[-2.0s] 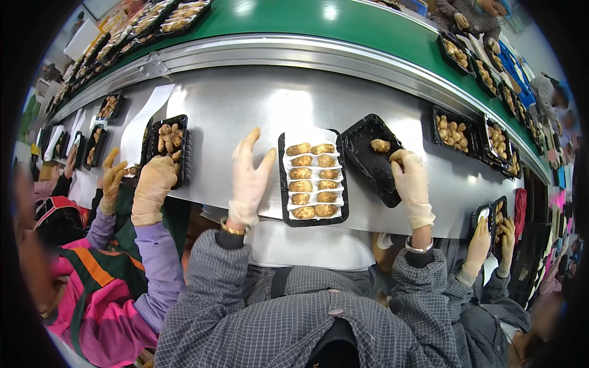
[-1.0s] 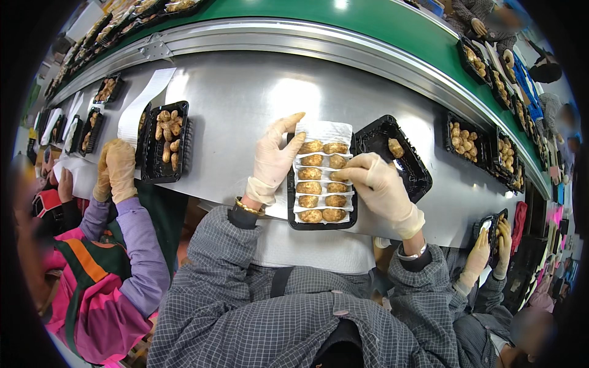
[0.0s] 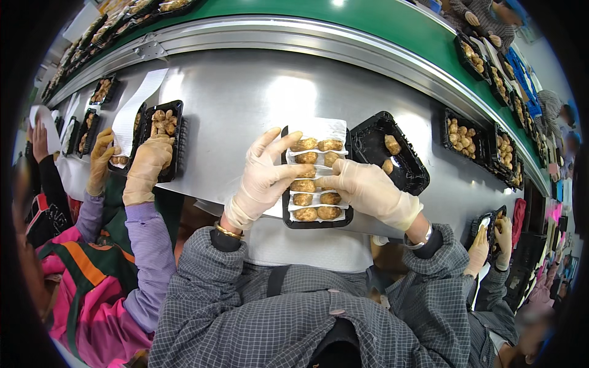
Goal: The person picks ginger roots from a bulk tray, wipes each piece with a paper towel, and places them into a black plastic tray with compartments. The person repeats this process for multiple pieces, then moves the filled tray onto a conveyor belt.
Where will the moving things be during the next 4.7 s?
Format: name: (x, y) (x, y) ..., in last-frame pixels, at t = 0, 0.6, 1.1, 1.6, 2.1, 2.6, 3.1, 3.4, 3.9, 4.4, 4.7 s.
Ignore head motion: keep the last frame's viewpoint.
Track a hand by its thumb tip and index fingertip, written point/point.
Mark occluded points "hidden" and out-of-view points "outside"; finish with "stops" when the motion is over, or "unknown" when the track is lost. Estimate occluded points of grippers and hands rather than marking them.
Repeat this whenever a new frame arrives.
small round ginger piece: (331, 159) (331, 159) (331, 159) (331, 159) (331, 159) (331, 159) (341, 160) (339, 179) (337, 181) (334, 186) (330, 184)
tapered ginger piece: (306, 172) (306, 172) (306, 172) (304, 171) (383, 170) (373, 167) (362, 163) (359, 182) (356, 185) (353, 188) (351, 190)
small oval ginger piece: (329, 185) (345, 178) (366, 180) (386, 181) (405, 183) (407, 166) stops
oblong ginger piece: (352, 178) (365, 180) hidden hidden hidden hidden hidden hidden hidden hidden hidden
left hand: (295, 175)/(308, 167) (296, 176)/(308, 168) (288, 166)/(298, 151) (292, 156)/(300, 145) (295, 159)/(306, 148) (299, 161)/(322, 159) (298, 159)/(306, 158) (301, 160)/(310, 154) (302, 159)/(314, 144) stops
right hand: (335, 190)/(320, 182) (348, 183)/(335, 164) (328, 177)/(313, 170) (322, 180)/(311, 167) (392, 179)/(394, 163) (337, 160)/(326, 152) (343, 168)/(333, 151) (344, 186)/(341, 170) (339, 188)/(337, 170) (338, 194)/(336, 183) (336, 192)/(335, 180)

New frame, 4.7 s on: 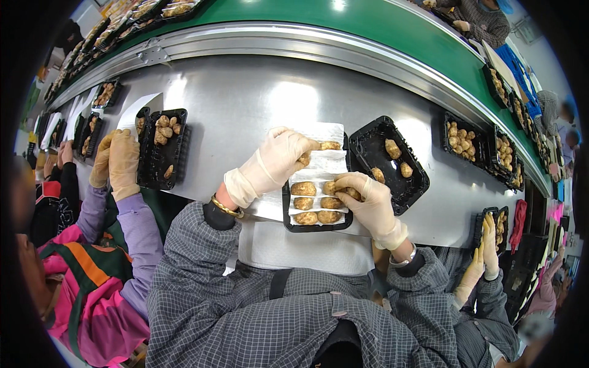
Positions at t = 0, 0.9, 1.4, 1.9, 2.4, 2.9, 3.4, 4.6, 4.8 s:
oval ginger piece: (304, 159) (302, 172) (303, 171) (273, 123) (302, 130) (331, 139) (359, 148) (369, 148) (369, 148)
elongated ginger piece: (308, 147) (308, 147) (308, 147) (308, 147) (309, 65) (354, 87) (402, 154) stops
knobbly ginger piece: (329, 145) (330, 144) (354, 156) (378, 135) (394, 148) (395, 172) (385, 172) stops
tapered ginger piece: (351, 193) (362, 174) (369, 162) (381, 151) (411, 158) (408, 171) (405, 172) hidden hidden
left hand: (305, 163)/(315, 151) (304, 181)/(322, 157) (308, 180)/(324, 153) (276, 120)/(275, 94) (286, 77)/(309, 65) (315, 104)/(347, 97) (381, 130)/(404, 121) (284, 127)/(283, 117) (290, 126)/(288, 116)
right hand: (336, 195)/(335, 183) (328, 147)/(327, 140) (351, 165)/(352, 144) (368, 132)/(366, 122) (398, 155)/(396, 146) (397, 173)/(401, 159) (428, 155)/(414, 155) (403, 168)/(397, 162) (400, 173)/(398, 163)

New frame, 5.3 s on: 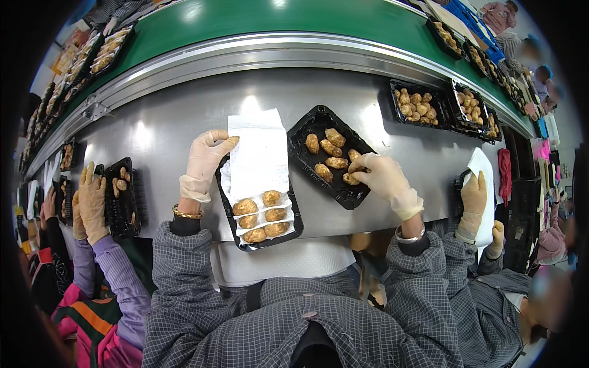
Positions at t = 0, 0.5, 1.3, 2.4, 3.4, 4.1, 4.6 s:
white paper towel liner: (260, 171) (255, 168) (274, 213) (275, 214) (264, 212) (257, 168) (254, 177)
knobbly ginger piece: (337, 163) (335, 163) (264, 158) (252, 164) (249, 166) hidden hidden
left hand: (236, 139)/(235, 140) (231, 166)/(233, 159) (257, 233)/(261, 237) (258, 232)/(262, 236) (248, 208)/(254, 196) (234, 167)/(215, 135) (235, 199)/(216, 172)
right hand: (354, 176)/(352, 168) (340, 168)/(342, 157) (274, 162)/(270, 148) (270, 164)/(255, 148) (303, 145)/(294, 138) (279, 174)/(282, 161) (277, 173)/(290, 142)

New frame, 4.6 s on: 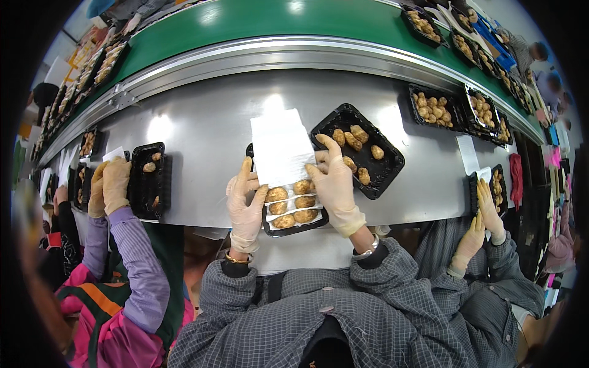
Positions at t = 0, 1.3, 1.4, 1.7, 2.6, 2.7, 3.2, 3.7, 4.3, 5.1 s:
left hand: (264, 189)/(248, 161) (293, 195)/(301, 178) (293, 196)/(301, 178) (293, 194)/(297, 181) (286, 191)/(284, 162) (278, 190)/(273, 162) (276, 183)/(273, 172) (277, 184)/(273, 175) (269, 175)/(263, 166) (274, 184)/(269, 172)
right hand: (306, 166)/(319, 137) (361, 171)/(362, 158) (361, 168)/(362, 156) (306, 174)/(305, 160) (380, 151)/(383, 151) (376, 151)/(376, 144) (293, 174)/(288, 147) (300, 146)/(305, 131) (305, 157)/(304, 144) (297, 179)/(298, 163)

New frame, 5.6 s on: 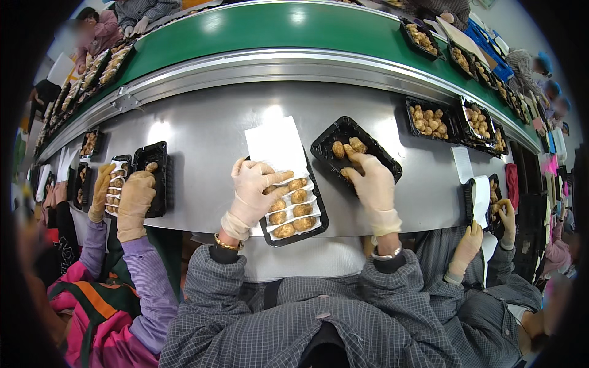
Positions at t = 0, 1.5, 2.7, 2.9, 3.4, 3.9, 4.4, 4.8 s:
elongated ginger piece: (350, 151) (351, 152) (291, 172) (291, 174) hidden hidden hidden (290, 173)
left hand: (284, 189)/(290, 177) (282, 189)/(286, 169) (268, 183)/(270, 170) (269, 182)/(272, 171) (263, 182)/(266, 162) (275, 190)/(277, 164) (275, 186)/(280, 161) (262, 171)/(256, 164)
right hand: (343, 172)/(349, 160) (351, 163)/(359, 144) (294, 174)/(291, 164) (294, 174)/(292, 167) (285, 169)/(284, 153) (282, 150)/(294, 134) (292, 146)/(291, 142) (290, 150)/(293, 141)

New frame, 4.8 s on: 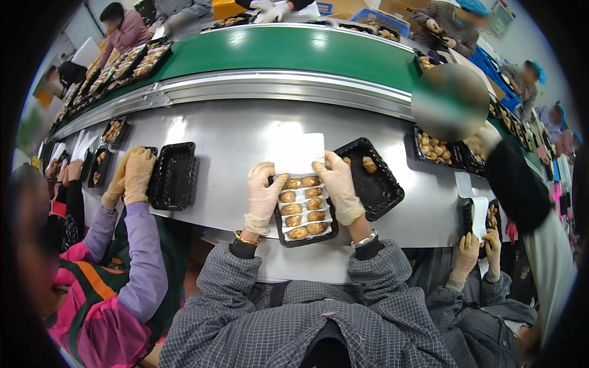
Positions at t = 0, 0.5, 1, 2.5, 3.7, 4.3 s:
white paper towel liner: (302, 182) (304, 182) (305, 188) (310, 193) stops
oval ginger piece: (346, 162) (346, 162) (346, 162) (319, 163) (315, 168) (315, 168)
plump ginger piece: (369, 165) (369, 165) (369, 165) (369, 165) (368, 160) (344, 153)
left hand: (286, 177)/(280, 171) (279, 175)/(285, 168) (292, 178)/(295, 169) (309, 187)/(312, 177) (295, 179)/(297, 166) (287, 178)/(292, 172)
right hand: (312, 162)/(314, 154) (319, 165)/(314, 162) (321, 171)/(317, 169) (324, 170)/(323, 156) (370, 163)/(369, 159) (348, 155)/(344, 143)

